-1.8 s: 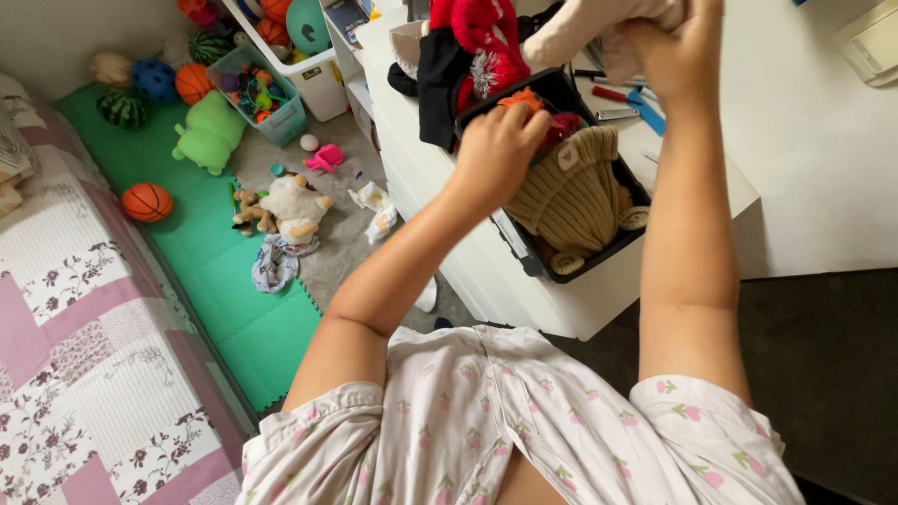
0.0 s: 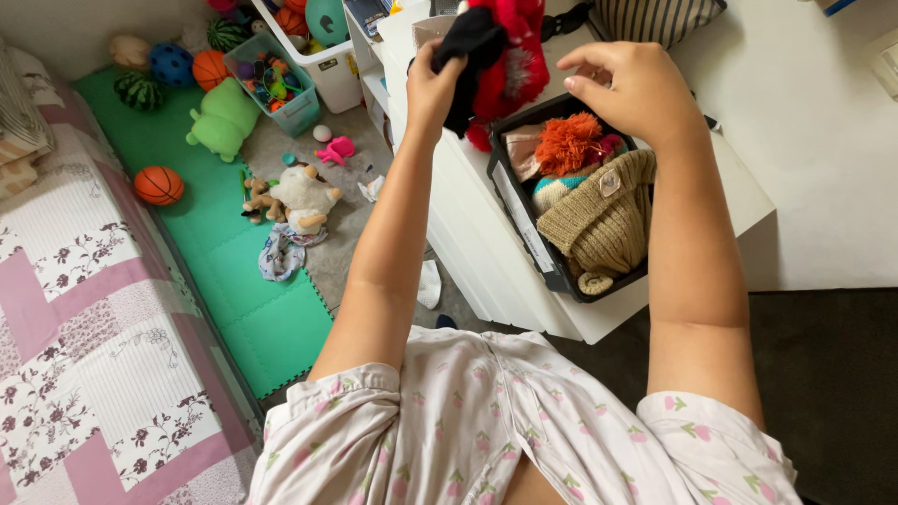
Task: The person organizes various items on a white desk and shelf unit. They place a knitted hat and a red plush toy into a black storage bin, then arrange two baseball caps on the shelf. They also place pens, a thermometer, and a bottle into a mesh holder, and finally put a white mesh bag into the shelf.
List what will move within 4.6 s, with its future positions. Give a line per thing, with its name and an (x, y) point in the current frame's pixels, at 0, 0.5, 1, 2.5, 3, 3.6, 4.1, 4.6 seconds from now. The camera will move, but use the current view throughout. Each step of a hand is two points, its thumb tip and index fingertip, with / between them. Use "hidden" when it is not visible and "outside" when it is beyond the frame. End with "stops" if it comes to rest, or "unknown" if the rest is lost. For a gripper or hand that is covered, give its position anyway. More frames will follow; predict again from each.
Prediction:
black beanie: (471, 53) (461, 65) (445, 82) (568, 146) (681, 69) (554, 157) (561, 151) (560, 141)

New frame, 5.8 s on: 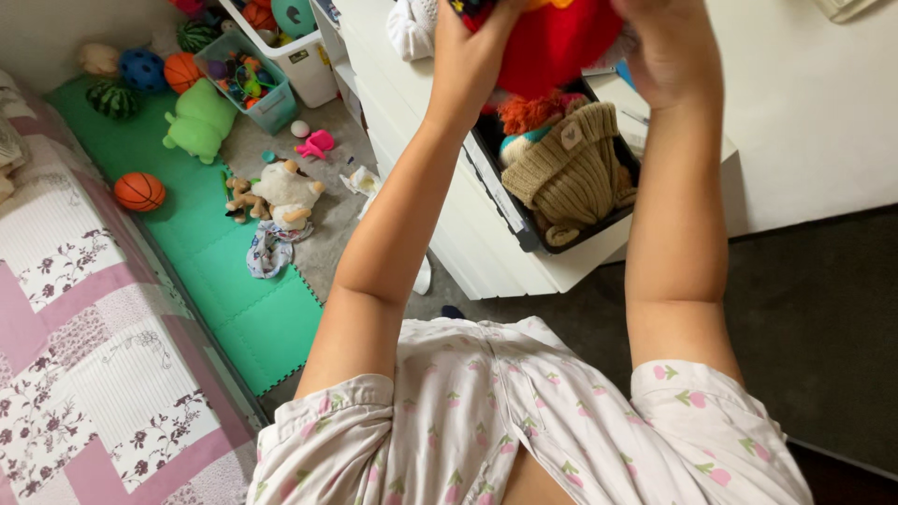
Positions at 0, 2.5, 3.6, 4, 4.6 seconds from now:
red knit hat with cartoon figure and grey brim: (550, 39) (558, 161) (549, 167) stops
red knit hat with white pattern: (536, 25) (536, 25) outside (533, 14) (597, 72)
stack of knit hats with tan eared beanie and orange pompom: (564, 168) hidden (373, 46) (383, 34) (422, 77)
right hand: outside (541, 206)/(533, 144) (497, 79)/(494, 58) unknown

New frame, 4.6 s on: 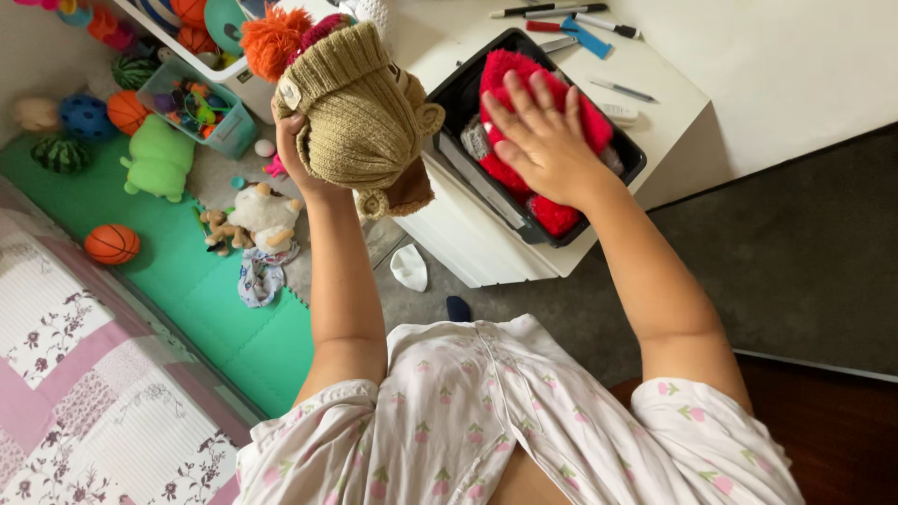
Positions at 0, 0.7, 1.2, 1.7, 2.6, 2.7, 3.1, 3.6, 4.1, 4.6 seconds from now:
red knit hat with white pattern: (540, 105) (466, 183) (466, 183) hidden hidden hidden hidden hidden hidden hidden
white crocheted hat: (373, 14) (341, 35) (514, 89) hidden hidden hidden hidden hidden hidden hidden
stack of knit hats with tan eared beanie and orange pompom: (354, 115) (273, 191) (270, 144) (505, 75) (486, 128) (484, 132) (480, 143) (500, 139) (502, 133) (441, 160)
black storage bin: (533, 140) (533, 140) (533, 140) (533, 140) (533, 140) (533, 140) (533, 140) (533, 140) (533, 140) (390, 199)
left hand: (294, 119)/(298, 80) (213, 211)/(204, 187) (186, 154)/(214, 103) (388, 18)/(421, 6) (490, 63)/(491, 37) (486, 73)/(488, 47) (494, 110)/(489, 57) (457, 174)/(508, 71) (464, 162)/(439, 62) (338, 188)/(337, 148)
right hand: (501, 150)/(490, 99) (351, 86)/(339, 72) (525, 33)/(519, 12) (531, 145)/(529, 99) (477, 159)/(495, 56) (476, 172)/(496, 70) (479, 178)/(493, 80) (501, 213)/(501, 110) (549, 126)/(560, 48) (513, 159)/(501, 145)

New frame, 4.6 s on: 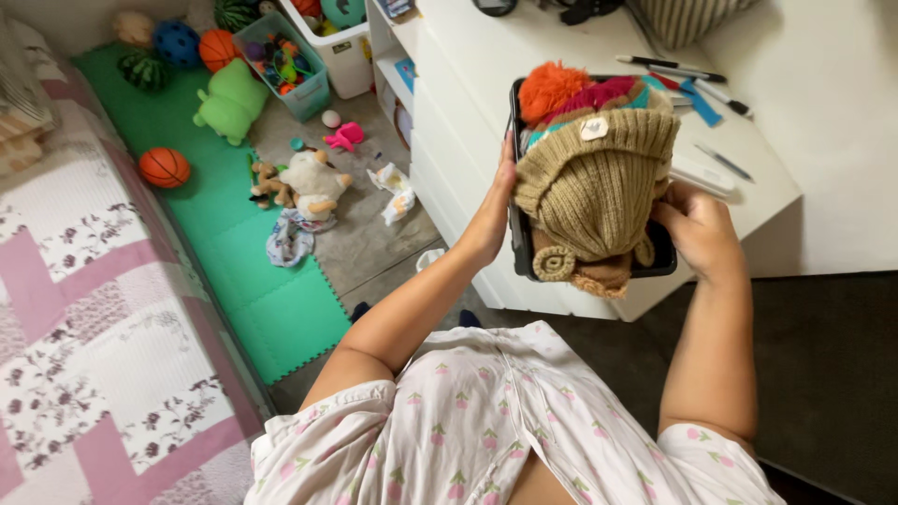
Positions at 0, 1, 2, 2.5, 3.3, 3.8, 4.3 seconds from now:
stack of knit hats with tan eared beanie and orange pompom: (595, 180) outside outside outside outside outside outside
black storage bin: (589, 189) outside outside outside outside outside outside
left hand: (508, 167)/(506, 133) (319, 1)/(300, 23) outside outside outside outside outside
right hand: (655, 205)/(648, 188) (399, 5)/(408, 15) outside outside outside outside outside

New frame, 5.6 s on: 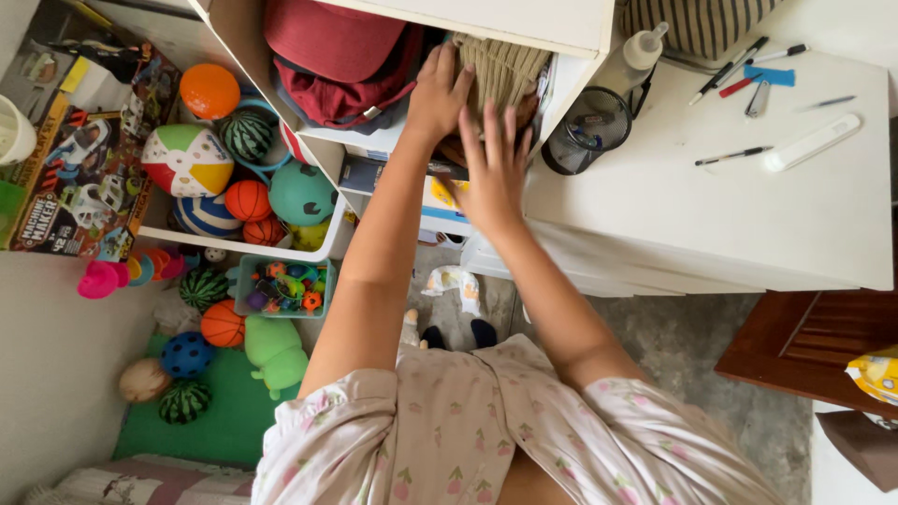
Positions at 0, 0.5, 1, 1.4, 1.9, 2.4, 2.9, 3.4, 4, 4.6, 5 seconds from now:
stack of knit hats with tan eared beanie and orange pompom: (498, 73) (510, 70) (481, 62) (475, 76) stops
red baseball cap with gold emblem: (334, 38) (334, 38) (334, 38) (334, 38) (333, 56) (352, 75) (407, 185) (699, 250) (725, 181) stops
black cap with round star logo: hidden hidden hidden hidden hidden hidden (306, 164) (634, 162) (654, 172) stops
maroon cap with strap: (341, 98) (341, 98) (341, 98) (341, 98) (340, 119) (370, 151) (425, 298) (657, 350) (693, 265) stops
left hand: (468, 68)/(448, 42) (484, 45)/(480, 33) (453, 88)/(450, 78) (308, 147)/(286, 143) (306, 89)/(278, 101) (327, 113)/(319, 91) (337, 233)/(363, 206) (607, 273)/(605, 233) (621, 194)/(609, 182) (365, 136)/(334, 128) (363, 107)/(316, 117)
right hand: (444, 173)/(464, 115) (477, 123)/(473, 90) (470, 117)/(476, 98) (380, 107)/(385, 102) (386, 114)/(392, 105) (401, 75)/(407, 80) (466, 226)/(455, 183) (731, 296)/(713, 237) (726, 217)/(764, 204) (356, 100)/(350, 57) (375, 58)/(375, 36)

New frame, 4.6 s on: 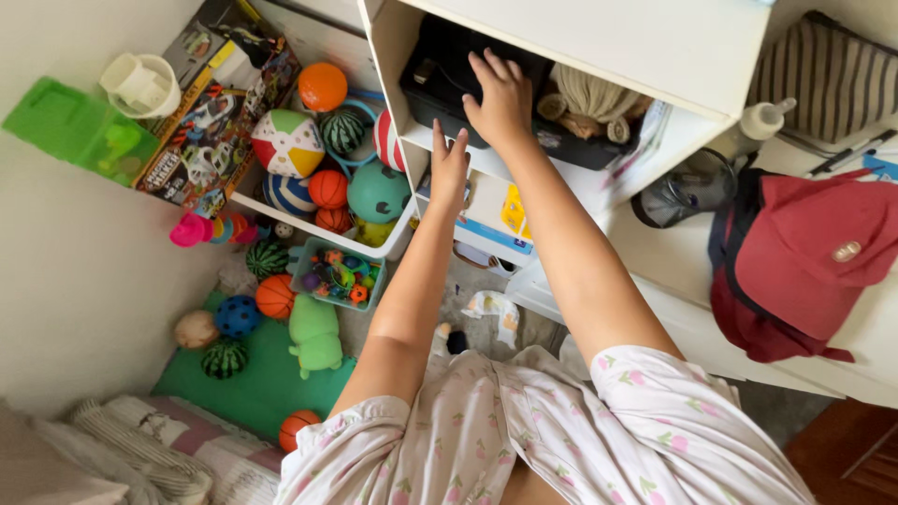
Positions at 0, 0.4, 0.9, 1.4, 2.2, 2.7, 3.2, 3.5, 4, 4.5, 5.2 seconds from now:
red baseball cap with gold emblem: (821, 252) (821, 252) (821, 252) (821, 252) (821, 252) (823, 232) (837, 235) outside outside outside outside
black cap with round star logo: (732, 238) (732, 238) (732, 238) (732, 238) (732, 238) (732, 238) (732, 238) (732, 238) (732, 238) (732, 238) (860, 198)
black cap with three white stripes: (484, 59) (481, 70) (565, 108) (680, 215) (868, 322) outside outside outside outside outside hidden
left hand: (465, 132)/(437, 120) (470, 106)/(424, 107) (491, 155)/(495, 148) (567, 184)/(615, 175) (668, 202)/(766, 227) (755, 266)/(748, 230) (773, 236)/(762, 224) (860, 211)/(872, 203) (877, 272)/(873, 247) (878, 315)/(882, 276) (769, 220)/(769, 195)
right hand: (470, 97)/(475, 57) (497, 63)/(502, 44) (593, 196)/(602, 176) (744, 277)/(731, 243) (832, 330)/(863, 275) outside outside outside outside outside outside

